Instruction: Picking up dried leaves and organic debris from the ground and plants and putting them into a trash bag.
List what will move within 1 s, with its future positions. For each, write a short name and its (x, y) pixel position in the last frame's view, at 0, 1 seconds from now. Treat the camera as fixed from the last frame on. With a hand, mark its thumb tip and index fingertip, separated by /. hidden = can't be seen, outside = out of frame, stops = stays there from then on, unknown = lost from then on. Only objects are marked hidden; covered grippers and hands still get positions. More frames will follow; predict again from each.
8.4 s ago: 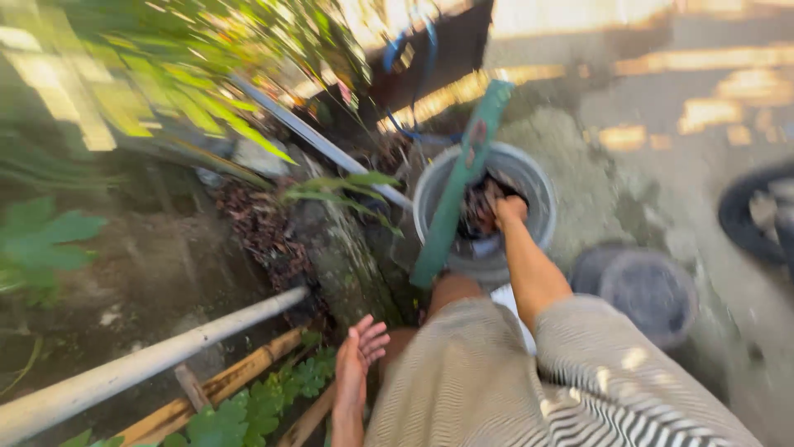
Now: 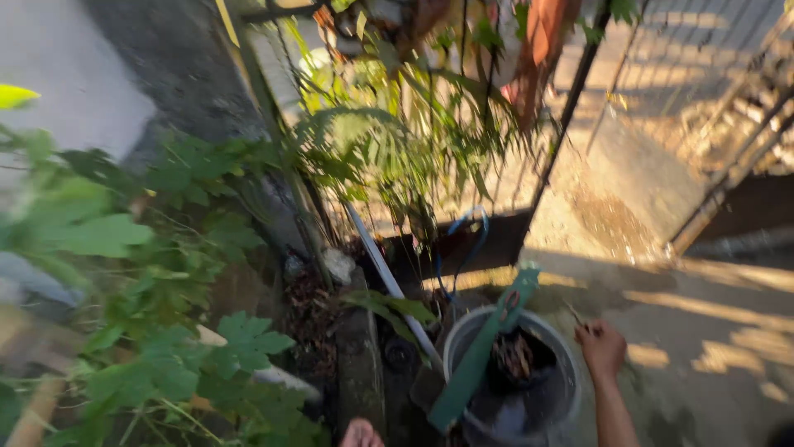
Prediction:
dried brown leaf: (577, 318) (539, 361)
right hand: (577, 322)/(583, 327) (541, 352)/(546, 349)

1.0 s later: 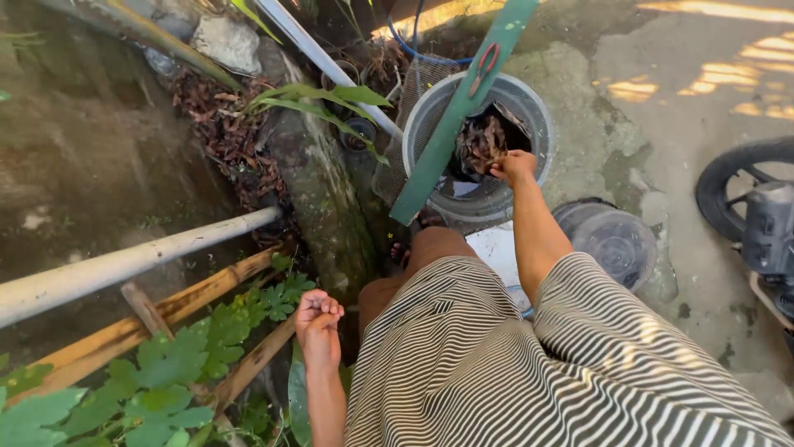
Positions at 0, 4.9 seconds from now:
left hand: (336, 313)/(323, 295) (373, 237)/(379, 220)
right hand: (495, 155)/(501, 150) (584, 203)/(577, 193)

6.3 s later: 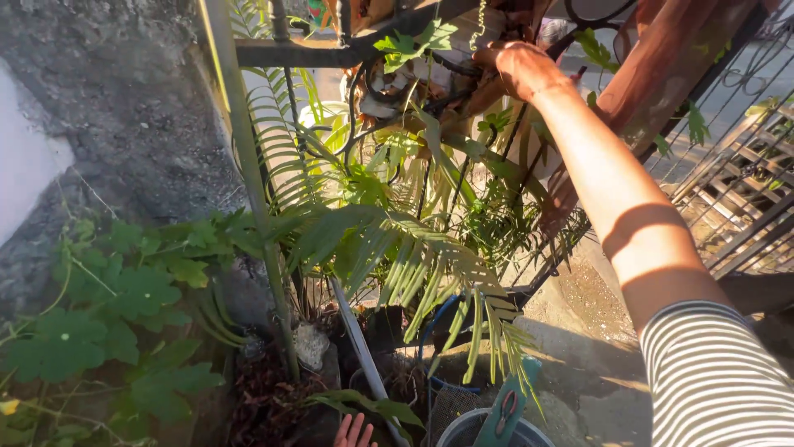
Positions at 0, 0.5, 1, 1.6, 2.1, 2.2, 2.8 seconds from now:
dried brown leaf: hidden hidden (517, 60) (621, 316) outside outside hidden
right hand: (500, 65)/(501, 72) (496, 72)/(491, 67) (525, 58)/(520, 54) (628, 321)/(629, 314) outside outside outside/(590, 437)

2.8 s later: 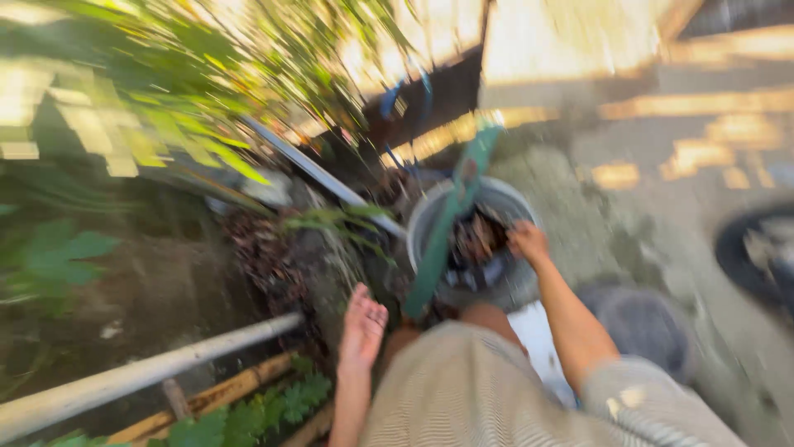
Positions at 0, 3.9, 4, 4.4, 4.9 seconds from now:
dried brown leaf: hidden (469, 124) (482, 128) (498, 166) (485, 240)
left hand: (362, 301)/(362, 285) (356, 309)/(367, 300) (353, 308)/(363, 300) (354, 308)/(364, 298) (346, 306)/(355, 296)
right hand: (507, 231)/(510, 223) (479, 126)/(481, 127) (491, 134)/(492, 134) (510, 177)/(510, 174) (488, 237)/(492, 233)

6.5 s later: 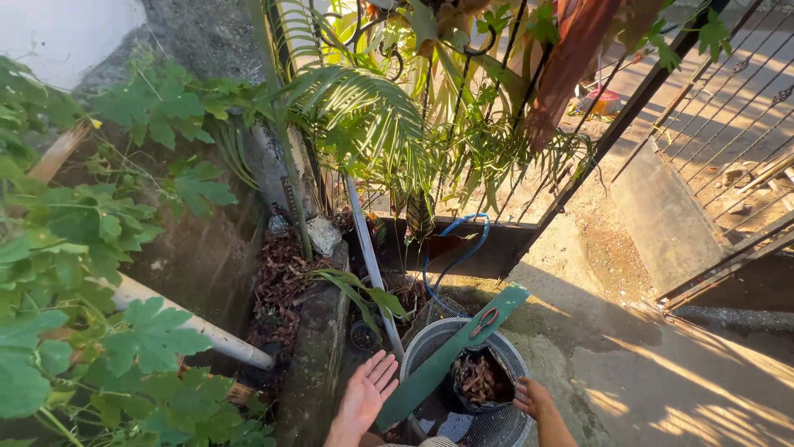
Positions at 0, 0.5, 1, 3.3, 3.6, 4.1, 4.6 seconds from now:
left hand: (369, 360)/(381, 348) (367, 364)/(370, 345) (366, 357)/(377, 341) (411, 297)/(422, 289) (413, 292)/(425, 296) stops
right hand: (517, 372)/(516, 375) (503, 357)/(506, 361) (510, 349)/(505, 352) (416, 55)/(406, 40) (395, 62)/(408, 48) (420, 49)/(414, 37) (458, 40)/(451, 27)

